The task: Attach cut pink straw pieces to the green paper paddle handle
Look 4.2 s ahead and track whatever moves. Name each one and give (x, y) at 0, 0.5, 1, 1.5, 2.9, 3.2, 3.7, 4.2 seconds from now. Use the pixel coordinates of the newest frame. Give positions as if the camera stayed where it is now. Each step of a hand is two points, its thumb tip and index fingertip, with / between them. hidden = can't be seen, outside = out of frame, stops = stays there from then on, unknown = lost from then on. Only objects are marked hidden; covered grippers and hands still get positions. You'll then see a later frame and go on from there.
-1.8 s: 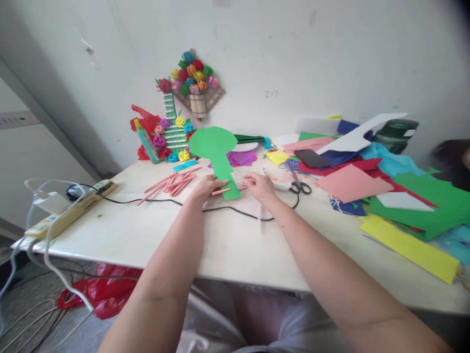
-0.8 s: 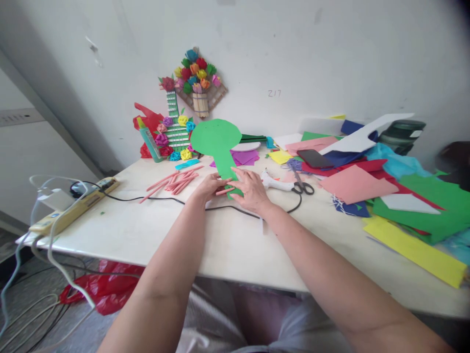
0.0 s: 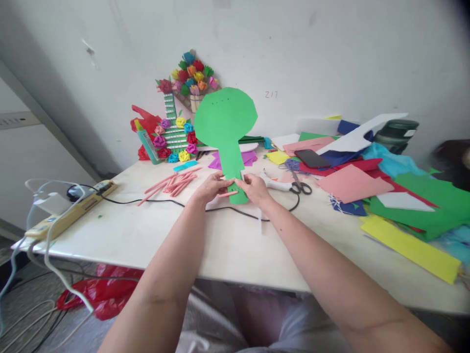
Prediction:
green paper paddle: (228, 132) (221, 156) (218, 151) (219, 148) (230, 163) stops
short pink straw piece: (228, 194) (221, 192) (218, 190) (217, 190) (231, 194) (231, 195) (230, 195) hidden
short pink straw piece: hidden (243, 189) hidden hidden (241, 179) (240, 180) (243, 186) (243, 189)
left hand: (234, 182)/(236, 176) (228, 183)/(228, 183) (226, 178)/(226, 178) (225, 179)/(226, 178) (240, 180)/(235, 186) (241, 183)/(234, 188) stops
right hand: (236, 179)/(237, 183) (251, 179)/(248, 181) (241, 189)/(236, 193) (244, 184)/(240, 183) (246, 176)/(249, 173) (245, 179)/(246, 175) (244, 186)/(244, 186) unknown

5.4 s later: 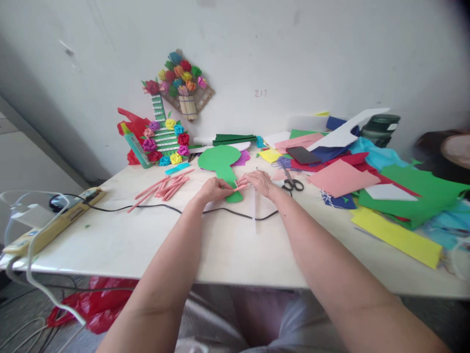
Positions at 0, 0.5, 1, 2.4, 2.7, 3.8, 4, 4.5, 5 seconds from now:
right hand: (244, 177)/(239, 185) (241, 182)/(239, 187) (240, 187)/(238, 187) unknown

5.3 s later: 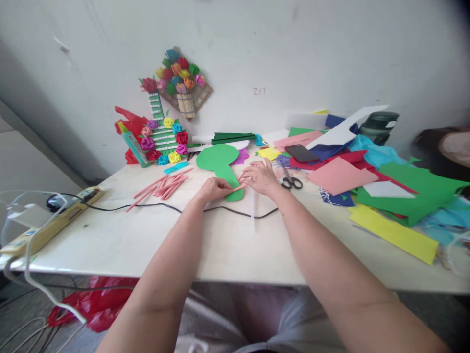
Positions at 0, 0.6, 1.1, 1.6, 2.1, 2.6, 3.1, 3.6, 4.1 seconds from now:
green paper paddle: (220, 162) (220, 162) (220, 162) (218, 159) (219, 159) (216, 161) (209, 153) (205, 151) (199, 144)
short pink straw piece: (237, 188) (238, 189) (238, 188) (239, 175) (235, 172) (228, 177) (242, 174) (237, 188) hidden
white hot glue gun: hidden (259, 179) (263, 180) (269, 182) stops
left hand: (232, 191)/(231, 192) (231, 191)/(231, 191) (232, 190)/(231, 191) (223, 179)/(219, 175) (221, 174)/(217, 170) (219, 175)/(217, 177) (215, 174)/(214, 174) (215, 173)/(214, 171) (215, 170)/(210, 169)
right hand: (246, 179)/(244, 181) (268, 183)/(267, 175) (245, 185)/(242, 190) (240, 179)/(240, 179) (236, 180)/(236, 178) (231, 185)/(232, 183) (244, 175)/(242, 179) (237, 188)/(238, 187) (227, 176)/(231, 186)

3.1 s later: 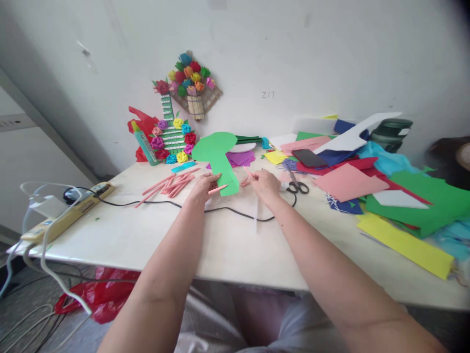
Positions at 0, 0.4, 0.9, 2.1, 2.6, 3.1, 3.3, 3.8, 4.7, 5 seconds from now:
green paper paddle: (217, 154) (213, 152) (208, 144) (188, 139) (187, 145) (194, 142) (194, 143) (194, 137) (186, 131) (181, 131)
short pink straw piece: (217, 189) (219, 187) (221, 187) hidden hidden (234, 178) (233, 177) (235, 177) (230, 180) (228, 181)
short pink straw piece: (248, 176) (243, 189) hidden (242, 192) stops
left hand: (222, 175)/(221, 174) (222, 173)/(221, 172) (222, 170)/(218, 170) (222, 165)/(222, 164) (224, 166)/(227, 167) (226, 166)/(230, 170) (227, 166)/(229, 171) (226, 166)/(227, 171) (227, 174)/(221, 170) (224, 177)/(219, 169)
right hand: (250, 177)/(248, 181) (243, 189)/(243, 189) (234, 177)/(237, 187) (238, 175)/(240, 181) (235, 177)/(233, 176) (233, 180)/(233, 183) (235, 178)/(236, 184) (235, 177)/(236, 184) (231, 180)/(232, 187) (231, 186)/(227, 187)

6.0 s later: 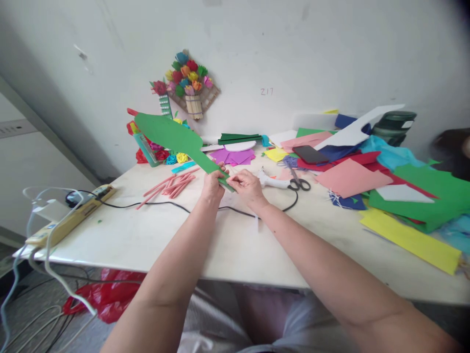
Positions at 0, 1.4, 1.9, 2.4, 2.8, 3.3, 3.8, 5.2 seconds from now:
green paper paddle: (175, 139) (161, 143) (165, 142) (171, 139) (173, 137) (176, 136) (175, 137) (187, 144)
short pink straw piece: (226, 180) (277, 157) (253, 171) hidden hidden hidden hidden hidden
left hand: (224, 176)/(219, 166) (204, 169)/(199, 165) (202, 166)/(200, 165) (205, 166)/(203, 164) (206, 167)/(206, 165) (210, 167)/(211, 166) (213, 165)/(216, 166) (225, 173)/(221, 169)
right hand: (228, 181)/(229, 182) (274, 157)/(276, 157) (250, 170)/(250, 176) (239, 190)/(244, 195) (250, 175)/(248, 174) (240, 176)/(235, 175) (225, 193)/(229, 189) (290, 176)/(294, 176)

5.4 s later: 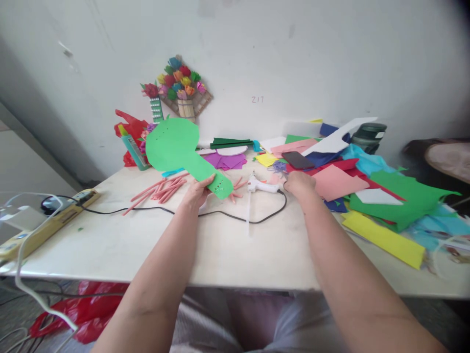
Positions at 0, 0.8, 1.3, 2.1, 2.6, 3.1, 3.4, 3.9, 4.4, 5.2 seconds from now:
green paper paddle: (179, 149) (153, 146) (162, 149) (167, 152) (123, 159) (109, 171) (117, 166) (142, 152) (153, 152) (160, 155)
black-handled scissors: (281, 176) (267, 169) (244, 188) (241, 191) (236, 186) (234, 185) (234, 185) (235, 187) stops
left hand: (215, 177)/(211, 173) (211, 177)/(207, 174) (207, 174)/(204, 168) (208, 175)/(205, 167) (200, 176)/(197, 172) (199, 180)/(196, 179) (200, 180)/(196, 178) (202, 178)/(200, 172) (203, 176)/(201, 167) (203, 176)/(200, 166)

